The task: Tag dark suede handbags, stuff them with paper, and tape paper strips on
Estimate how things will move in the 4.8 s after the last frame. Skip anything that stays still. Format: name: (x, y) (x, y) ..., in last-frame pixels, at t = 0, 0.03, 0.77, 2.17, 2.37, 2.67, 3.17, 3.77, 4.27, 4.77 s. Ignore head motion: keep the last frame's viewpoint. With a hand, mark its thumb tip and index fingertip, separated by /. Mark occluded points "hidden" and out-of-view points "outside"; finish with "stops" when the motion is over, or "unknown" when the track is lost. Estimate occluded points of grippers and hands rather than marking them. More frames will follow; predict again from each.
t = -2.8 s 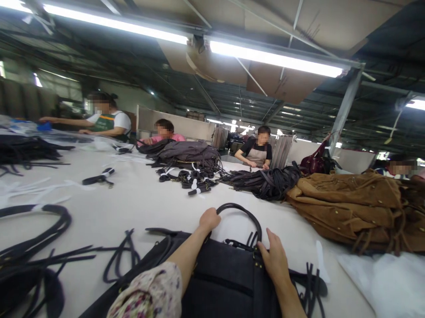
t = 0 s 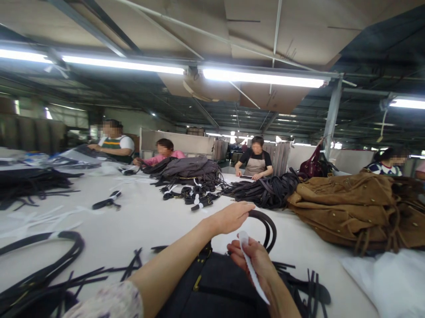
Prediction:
dark suede handbag: (222, 290) (222, 290) (223, 290) (229, 288) (232, 288) (235, 290) (232, 291) (228, 292) (233, 293) (229, 293)
narrow white tag strip: (251, 263) (251, 265) (253, 265) (252, 232) (254, 234) (253, 236) (255, 235) (250, 240) (253, 232) (254, 227)
left hand: (249, 215)/(258, 211) (248, 217)/(259, 213) (253, 231)/(261, 231) (245, 214)/(247, 218) (247, 218)/(249, 221) (249, 221)/(252, 225) (250, 225)/(253, 230) (247, 227)/(249, 232) (249, 227)/(256, 233) (248, 226)/(254, 230)

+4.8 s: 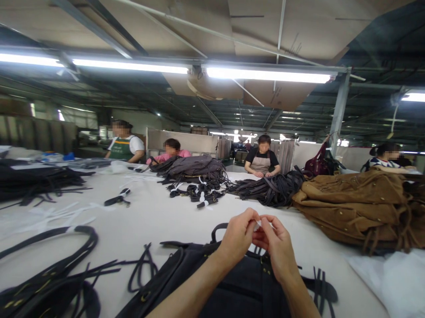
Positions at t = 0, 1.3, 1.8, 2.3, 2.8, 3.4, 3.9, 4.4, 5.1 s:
dark suede handbag: (236, 285) (232, 290) (231, 294) (229, 293) (215, 302) outside outside outside outside
narrow white tag strip: (258, 223) (272, 232) (257, 220) stops
wide white paper strip: hidden hidden hidden hidden (228, 240) outside hidden hidden hidden
left hand: (253, 222)/(259, 226) (263, 240)/(267, 237) (236, 245)/(236, 245) unknown
right hand: (263, 221)/(260, 221) (281, 225)/(278, 226) (254, 241)/(247, 242) (244, 266)/(241, 255) (250, 271)/(253, 252) outside outside outside unknown

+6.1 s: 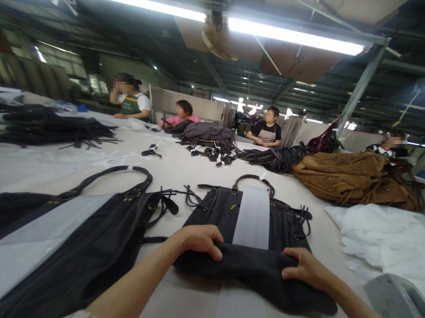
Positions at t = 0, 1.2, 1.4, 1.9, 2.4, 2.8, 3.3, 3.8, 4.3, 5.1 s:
dark suede handbag: (249, 243) (248, 229) (249, 226) (248, 224) (244, 217) (246, 213) (242, 213) stops
left hand: (217, 259)/(218, 258) (256, 238)/(249, 235) (259, 233)/(249, 231) (247, 245)/(252, 229) (249, 232)/(248, 223) (247, 225)/(245, 231) (246, 236)/(245, 241) (243, 245)/(243, 250) (260, 242)/(256, 243) (284, 273)/(293, 259)
right hand: (284, 276)/(285, 270) (262, 247)/(268, 244) (270, 263)/(274, 241) (284, 265)/(278, 245) (295, 248)/(289, 250) (308, 246)/(302, 242) (312, 260)/(303, 259) (329, 284)/(306, 265) (324, 285)/(304, 267) (321, 272)/(310, 268)

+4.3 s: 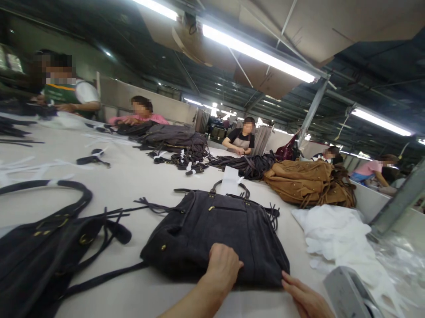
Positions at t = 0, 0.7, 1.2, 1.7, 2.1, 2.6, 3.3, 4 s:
dark suede handbag: (218, 237) (216, 235) (216, 239) (223, 248) (227, 243) (229, 245) (232, 246) (237, 245)
left hand: (237, 267)/(232, 268) (262, 299)/(270, 279) (259, 298)/(268, 285) (255, 306)/(257, 273) (194, 275)/(202, 258) (161, 265)/(158, 254) (176, 270)/(192, 257) (159, 268)/(168, 267)
right hand: (299, 300)/(281, 285) (296, 287)/(286, 285) (255, 249)/(257, 228) (247, 259)/(242, 242) (239, 279)/(233, 255) unknown

